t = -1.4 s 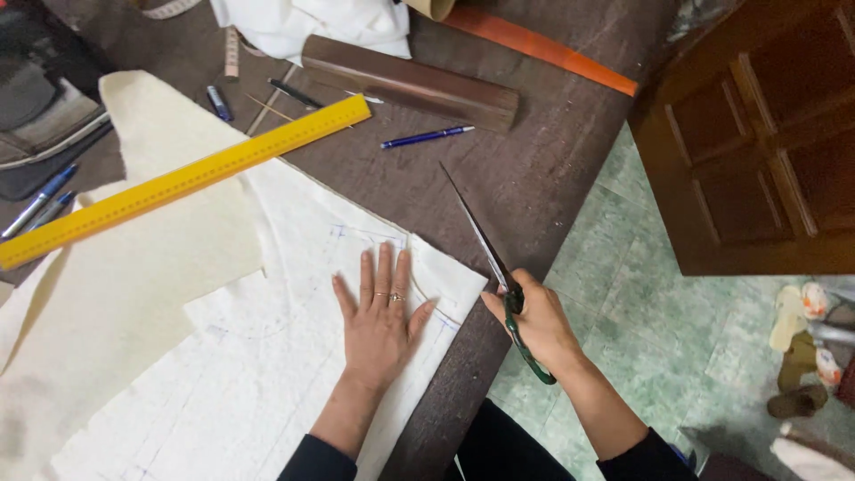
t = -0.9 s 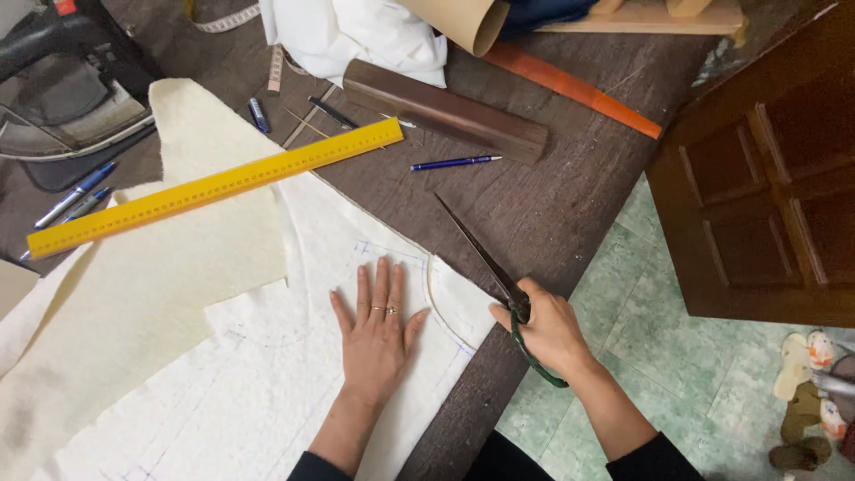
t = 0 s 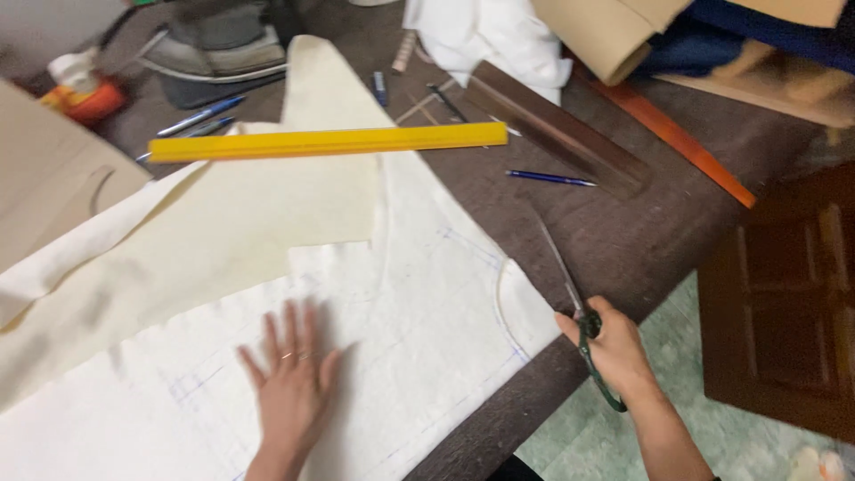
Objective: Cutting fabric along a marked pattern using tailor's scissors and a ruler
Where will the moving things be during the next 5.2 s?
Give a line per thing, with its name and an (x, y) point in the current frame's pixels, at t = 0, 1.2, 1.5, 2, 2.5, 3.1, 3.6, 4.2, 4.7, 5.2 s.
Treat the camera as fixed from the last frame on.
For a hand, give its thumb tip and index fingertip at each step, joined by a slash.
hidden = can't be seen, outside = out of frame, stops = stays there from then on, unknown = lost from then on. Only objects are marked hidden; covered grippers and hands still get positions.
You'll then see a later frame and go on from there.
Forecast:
green-handled tailor's scissors: (577, 305) (584, 320) (618, 402) (624, 466) outside (604, 468) (592, 449) (585, 439) (573, 435) (566, 435)
small curved white fabric scrap: (526, 310) (526, 310) (526, 310) (526, 310) (526, 310) (558, 323) (539, 310) stops
left hand: (339, 355)/(305, 306) (413, 307)/(395, 258) (475, 304)/(472, 267) (494, 308)/(498, 286) (510, 290)/(519, 262) (582, 308)/(576, 300) (507, 370)/(520, 348) (513, 386)/(520, 363) (495, 327)/(509, 299) (506, 319)/(507, 298)
right hand: (560, 319)/(577, 325) (576, 335)/(584, 344) (613, 425)/(631, 442) outside outside outside (600, 480)/(589, 479) (587, 462)/(589, 480) (572, 458)/(570, 468) (560, 454)/(568, 471)

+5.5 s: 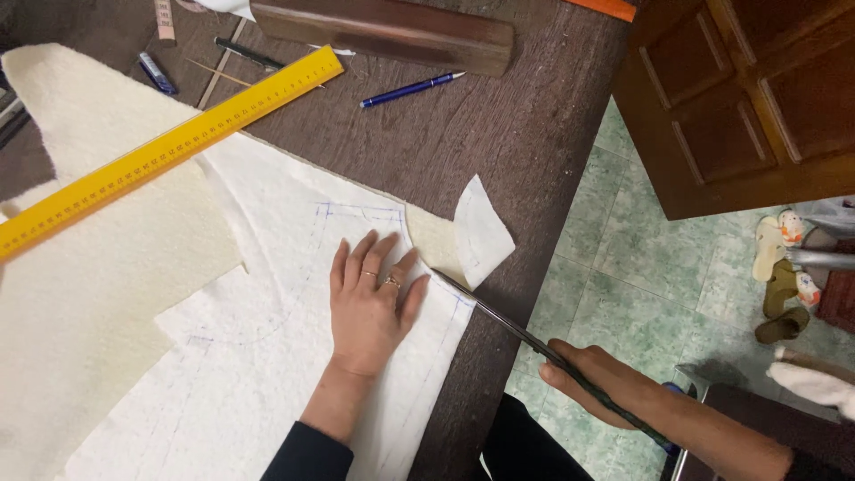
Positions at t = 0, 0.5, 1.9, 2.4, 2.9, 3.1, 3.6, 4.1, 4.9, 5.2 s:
green-handled tailor's scissors: (542, 349) (536, 350) (522, 356) (515, 359) (511, 360) (510, 362) (493, 364) (486, 367) (471, 362) (464, 365)
left hand: (427, 273)/(416, 251) (426, 277)/(416, 253) (417, 266)/(410, 250) (417, 263)/(411, 247) (417, 264)/(413, 247) (416, 264)/(412, 249) (414, 263)/(410, 246) (413, 262)/(408, 245) (397, 246)/(403, 228) (400, 246)/(404, 226)
right hand: (542, 369)/(553, 382) (533, 370)/(552, 383) (513, 369)/(528, 391) (503, 371)/(508, 396) (500, 372)/(521, 399) (500, 376)/(506, 400) (482, 370)/(479, 343) (474, 374)/(480, 401) (460, 371)/(459, 357) (448, 370)/(453, 350)

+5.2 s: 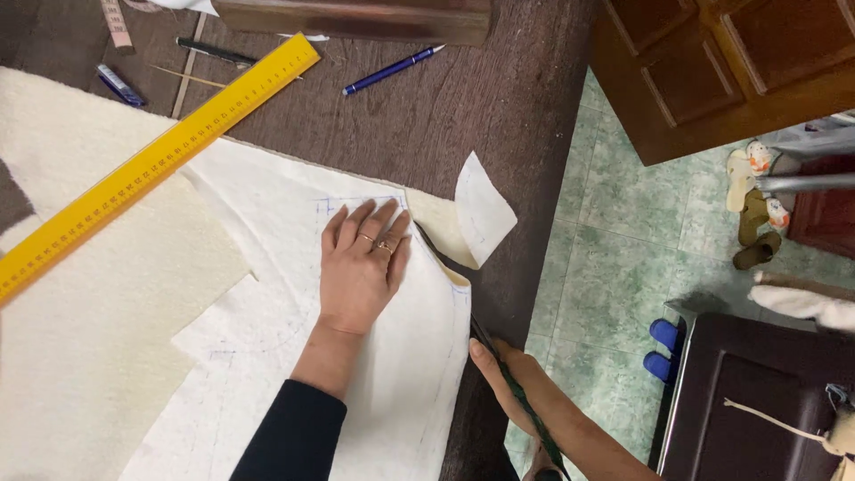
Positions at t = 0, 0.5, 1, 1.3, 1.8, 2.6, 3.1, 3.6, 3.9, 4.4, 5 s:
green-handled tailor's scissors: (482, 337) (477, 340) (465, 341) (456, 341) (448, 345) (437, 336) (431, 334) (426, 330) (423, 325) (436, 317) (560, 333)
left hand: (408, 233)/(409, 211) (407, 234)/(407, 214) (406, 233)/(402, 208) (407, 233)/(401, 210) (404, 233)/(402, 212) (398, 227)/(403, 204) (395, 228)/(402, 204) (401, 226)/(402, 203) (400, 225)/(403, 200) (401, 229)/(404, 200) (426, 229)/(412, 200)
right hand: (470, 343)/(468, 323) (465, 351)/(461, 328) (448, 332)/(445, 338) (439, 341)/(440, 357) (431, 338)/(426, 347) (419, 329)/(430, 359) (414, 330)/(415, 361) (409, 318)/(412, 345) (407, 312)/(411, 338) (427, 307)/(425, 341) (560, 336)/(543, 365)

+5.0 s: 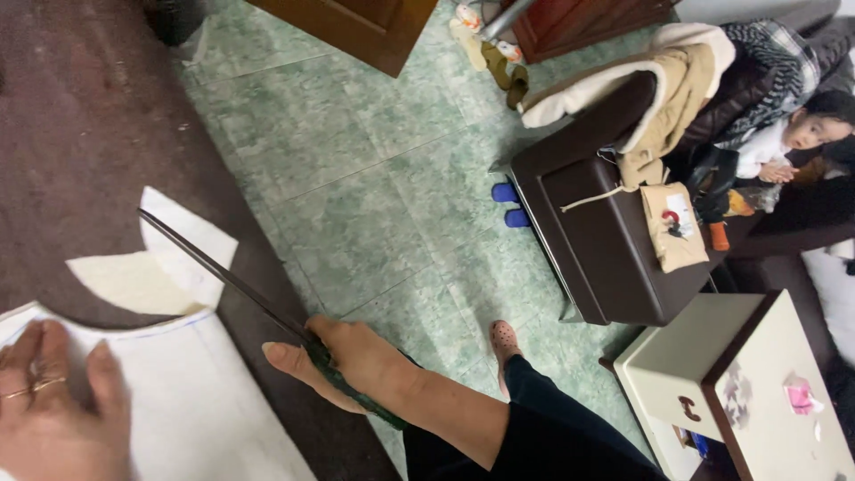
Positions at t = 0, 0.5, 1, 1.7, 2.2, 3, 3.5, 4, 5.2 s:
green-handled tailor's scissors: (291, 329) (334, 315) (335, 311) (336, 302) (331, 255) (180, 126) (81, 247) outside (187, 152)
small curved white fabric scrap: (163, 267) (163, 267) (163, 267) (163, 267) (193, 267) outside stops
right hand: (269, 343)/(315, 360) (320, 333)/(358, 356) (321, 333)/(363, 349) (333, 324)/(361, 342) (322, 245)/(323, 286) (184, 151)/(215, 143) (123, 262)/(128, 236) (61, 359)/(50, 352) (162, 153)/(178, 137)

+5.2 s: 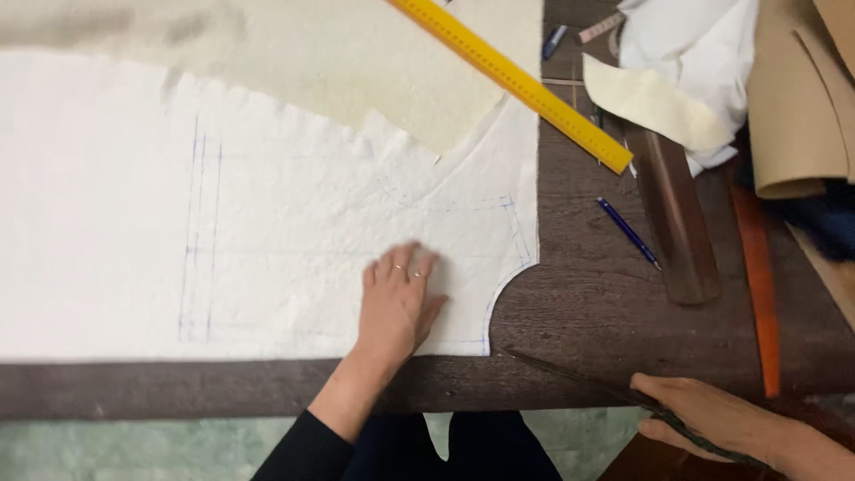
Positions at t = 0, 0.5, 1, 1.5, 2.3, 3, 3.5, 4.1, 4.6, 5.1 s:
green-handled tailor's scissors: (621, 393) (618, 358) (612, 347) (610, 343) (605, 346) (601, 349) (601, 350) (594, 349) stops
left hand: (443, 298)/(435, 255) (447, 321)/(388, 254) (455, 334)/(385, 254) stops
right hand: (632, 387)/(630, 386) (636, 379)/(642, 372) (622, 366)/(627, 355) (623, 366)/(628, 354) (614, 367)/(630, 353) (608, 366)/(629, 358) (606, 368)/(626, 364) (602, 369)/(617, 358) stops

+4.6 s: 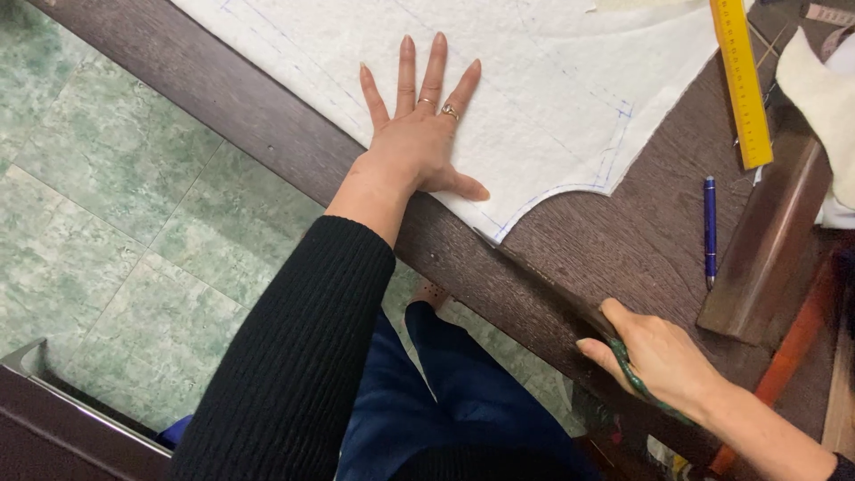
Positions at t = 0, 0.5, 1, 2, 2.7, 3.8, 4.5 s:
green-handled tailor's scissors: (593, 322) (591, 316) (589, 314) (583, 316) (573, 301) stops
left hand: (481, 202)/(477, 59) (482, 202)/(477, 59) (482, 202)/(477, 59) (478, 180)/(486, 73) (465, 194)/(485, 92) stops
right hand: (581, 346)/(617, 337) (585, 338)/(613, 338) (584, 334)/(615, 336) (571, 343)/(611, 332) (559, 329)/(600, 317) (570, 318)/(603, 322) (568, 320)/(601, 318)

